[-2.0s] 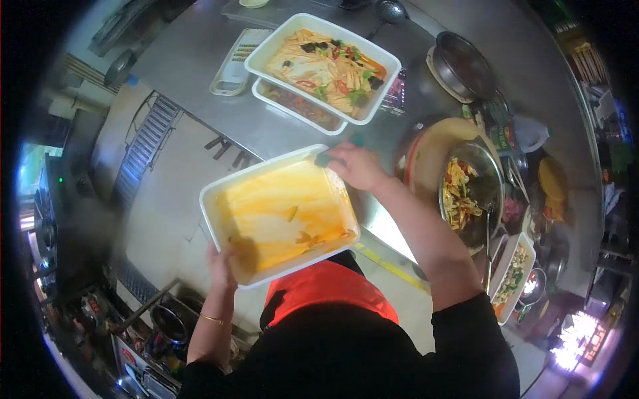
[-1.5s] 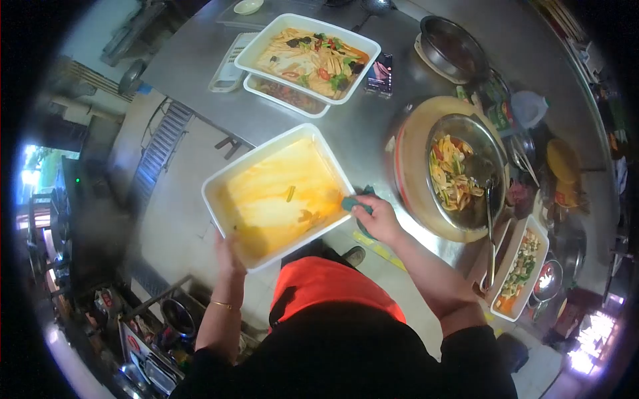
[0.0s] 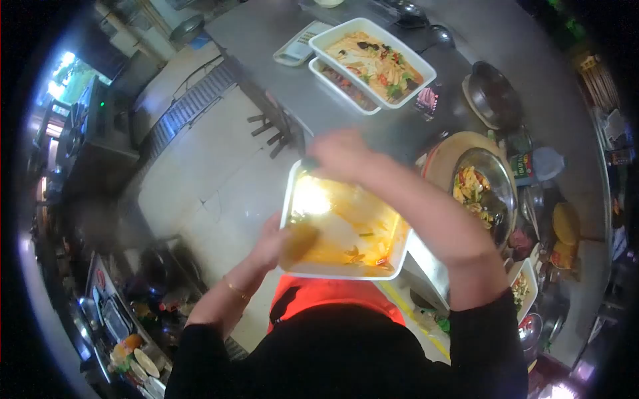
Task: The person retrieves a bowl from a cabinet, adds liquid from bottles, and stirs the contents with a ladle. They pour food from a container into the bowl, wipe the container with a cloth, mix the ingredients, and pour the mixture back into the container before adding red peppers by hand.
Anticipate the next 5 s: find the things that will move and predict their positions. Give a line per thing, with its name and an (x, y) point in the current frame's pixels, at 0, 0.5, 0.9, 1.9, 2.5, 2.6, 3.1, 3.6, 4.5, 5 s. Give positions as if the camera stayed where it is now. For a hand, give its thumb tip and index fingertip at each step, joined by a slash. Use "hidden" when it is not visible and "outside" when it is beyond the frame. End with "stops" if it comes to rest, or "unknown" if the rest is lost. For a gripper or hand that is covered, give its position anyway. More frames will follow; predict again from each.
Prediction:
white tray with orange oil stains: (342, 223) (306, 217) (299, 203) (298, 127) (295, 171) (290, 165) (295, 113) (264, 110) (287, 55) (379, 81)
teal cloth: (310, 163) (354, 168) (364, 178) (324, 209) (364, 193) (362, 172) (347, 179) (381, 193) (335, 178) (362, 169)
left hand: (295, 230)/(301, 216) (253, 237)/(258, 219) (246, 243)/(246, 222) (280, 196)/(266, 168) (225, 181)/(253, 177) (241, 182)/(256, 176) (262, 137)/(268, 124) (223, 131)/(231, 122) (253, 66)/(261, 59) (347, 73)/(352, 68)
right hand: (318, 171)/(315, 160) (359, 169)/(361, 161) (364, 178)/(372, 172) (320, 196)/(325, 198) (373, 204)/(376, 190) (376, 179)/(381, 167) (347, 166)/(351, 163) (393, 164)/(393, 159) (349, 140)/(346, 126) (425, 150)/(450, 136)

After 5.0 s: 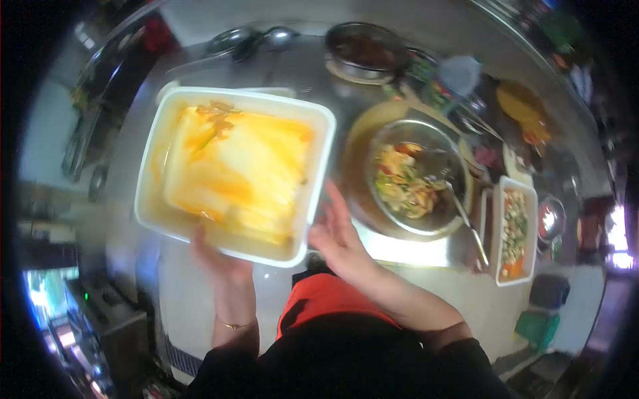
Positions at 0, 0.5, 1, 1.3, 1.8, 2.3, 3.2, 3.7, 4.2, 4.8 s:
white tray with orange oil stains: (237, 174) (510, 214) (514, 228) (532, 235) (528, 229) stops
teal cloth: (294, 234) (315, 206) stops
large steel mixing bowl: (417, 179) (417, 179) (417, 179) (417, 179) (417, 178) (404, 150) (424, 171) (416, 160) (437, 173) (420, 155)
long steel ladle: (451, 194) (451, 194) (451, 194) (451, 194) (452, 183) (438, 198) (439, 193) (464, 193) (454, 185) (464, 195)
sliced lotus root salad: (403, 182) (403, 182) (403, 182) (403, 182) (403, 182) (402, 147) (419, 173) (413, 165) (426, 184) (416, 158)
left hand: (199, 223)/(204, 198) (501, 268)/(497, 235) (524, 268)/(520, 245) (443, 250)/(442, 245) (411, 219)/(407, 212) (395, 196)/(396, 192) (400, 213)/(399, 202) (404, 203)/(405, 192) (412, 213)/(412, 203) (404, 199)/(406, 191)
right hand: (306, 233)/(325, 183) (553, 248)/(556, 229) (550, 244)/(553, 232) (556, 274)/(555, 263) (472, 238)/(465, 218) (475, 245)/(467, 227) (469, 243)/(460, 225) (479, 248)/(477, 225) (475, 237)/(469, 220) (486, 248)/(481, 227)

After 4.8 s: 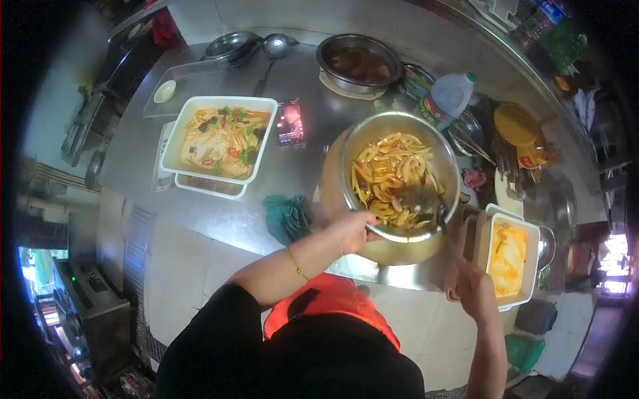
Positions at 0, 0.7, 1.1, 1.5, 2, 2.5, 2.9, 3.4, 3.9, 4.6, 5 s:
large steel mixing bowl: (400, 177) (396, 177) (395, 170) (400, 177) (457, 178) (514, 184) (525, 214) (540, 226) (549, 220) (419, 176) (386, 193)
long steel ladle: (441, 221) (448, 206) (435, 214) (436, 212) (512, 215) (530, 248) (529, 274) (528, 277) (522, 298) (433, 239) (403, 228)
sliced lotus root salad: (395, 180) (388, 185) (394, 177) (394, 189) (445, 184) (487, 198) (498, 222) (488, 252) (482, 255) stops
left hand: (377, 221)/(381, 212) (382, 216)/(385, 206) (375, 212)/(379, 201) (380, 221)/(383, 206) (434, 229)/(430, 211) (489, 221)/(495, 199) (505, 243)/(523, 211) (519, 257)/(540, 224) (532, 257)/(542, 240) (424, 249)/(425, 234) (383, 238)/(385, 233)
right hand: (458, 279)/(455, 257) (451, 264)/(452, 244) (469, 268)/(463, 243) (462, 273)/(453, 251) (515, 273)/(518, 249) (520, 302)/(524, 283) (516, 321)/(522, 302) (507, 323)/(522, 308) (512, 350)/(524, 334) (539, 272)/(542, 267) (527, 244)/(534, 233)

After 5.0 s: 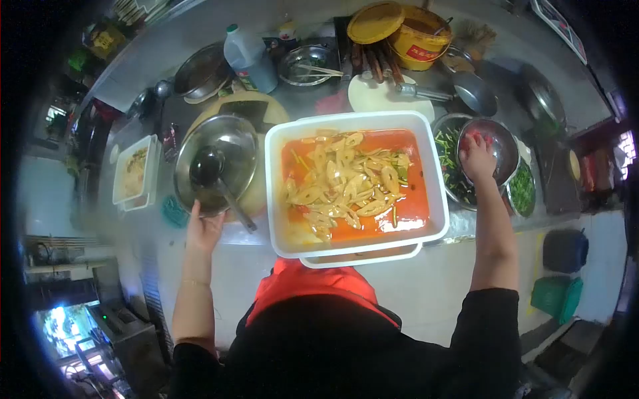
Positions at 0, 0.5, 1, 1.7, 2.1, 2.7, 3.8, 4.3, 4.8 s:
teal cloth: (175, 210) (175, 210) (175, 210) (175, 210) (175, 210) (175, 210) (175, 210) (175, 210) (172, 184)
small steel bowl of red peppers: (488, 152) (486, 153) (483, 152) (443, 152) (485, 151) (490, 148) stops
handful of chopped red peppers: hidden hidden hidden hidden hidden (479, 155) (343, 165) stops
left hand: (199, 202)/(207, 197) (214, 265)/(219, 264) (220, 279)/(222, 277) (223, 267)/(225, 265) (218, 287)/(219, 285) (220, 284)/(220, 281) (218, 291)/(217, 288) (175, 242)/(165, 238) (168, 198)/(166, 191)
right hand: (463, 152)/(469, 133) (449, 177)/(447, 160) (460, 172)/(463, 165) (343, 188)/(323, 154) (492, 131)/(499, 122) (477, 160)/(480, 156) (349, 184)/(343, 154) (270, 156)/(261, 113) (154, 214)/(148, 203)

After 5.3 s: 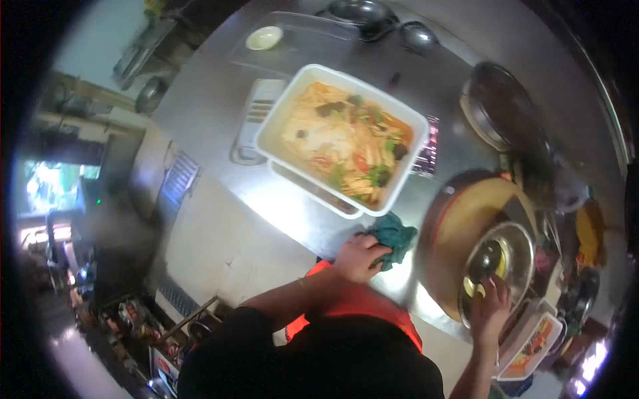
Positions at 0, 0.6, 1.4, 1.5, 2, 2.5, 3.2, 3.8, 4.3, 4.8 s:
white tray with pale sauce: (341, 139) (341, 139) (339, 136) (336, 133) (345, 111) (334, 134) (330, 125) (529, 265) (550, 343) (546, 351)
long steel ladle: (485, 279) (478, 292) (481, 291) (480, 290) (485, 293) (506, 302) (503, 297) (504, 294) (498, 310) (504, 313)
tofu skin salad: (344, 141) (344, 141) (340, 138) (339, 135) (345, 119) (331, 140) (313, 131) (476, 184) (489, 283) (486, 275)
left hand: (380, 265)/(389, 249) (451, 290)/(457, 271) (288, 107)/(286, 107) (277, 110)/(277, 113) (271, 126)/(279, 126) (273, 116)/(273, 119) (263, 127)/(274, 125) (511, 306)/(536, 262) (515, 372)/(546, 373) (505, 380)/(525, 388)
right hand: (480, 297)/(487, 278) (479, 348)/(494, 323) (475, 348)/(485, 327) (473, 348)/(483, 327) (476, 344)/(482, 338) (471, 354)/(477, 344) (473, 346)/(483, 337) (476, 343)/(490, 331) (470, 356)/(485, 345) (482, 359)/(496, 348)

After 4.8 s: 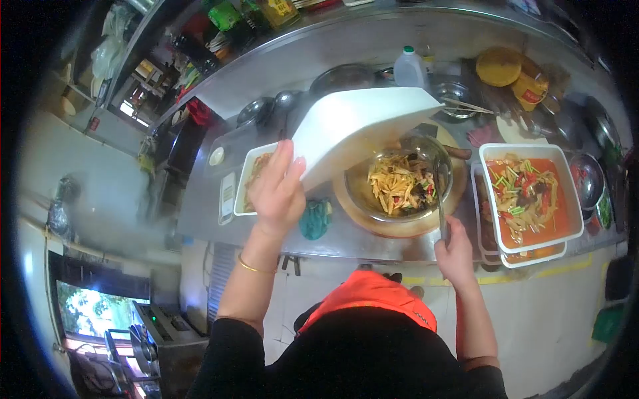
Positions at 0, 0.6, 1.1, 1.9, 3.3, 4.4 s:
white tray with pale sauce: (354, 130) (238, 192) (236, 211) (227, 183) (257, 179) (257, 179)
teal cloth: (316, 218) (313, 215) (325, 193) (239, 239) (305, 224) (305, 224)
long steel ladle: (439, 190) (423, 183) stops
green plastic bottle: hidden hidden hidden hidden outside (485, 133)
left hand: (291, 171)/(299, 152) (223, 235)/(223, 229) (213, 242)/(215, 234) (211, 218)/(216, 211) (193, 183)/(189, 182) outside
right hand: (445, 241)/(448, 217) (293, 226)/(288, 205) (286, 182)/(289, 172) (221, 232)/(216, 220) (347, 42)/(353, 14) (484, 150)/(482, 144)

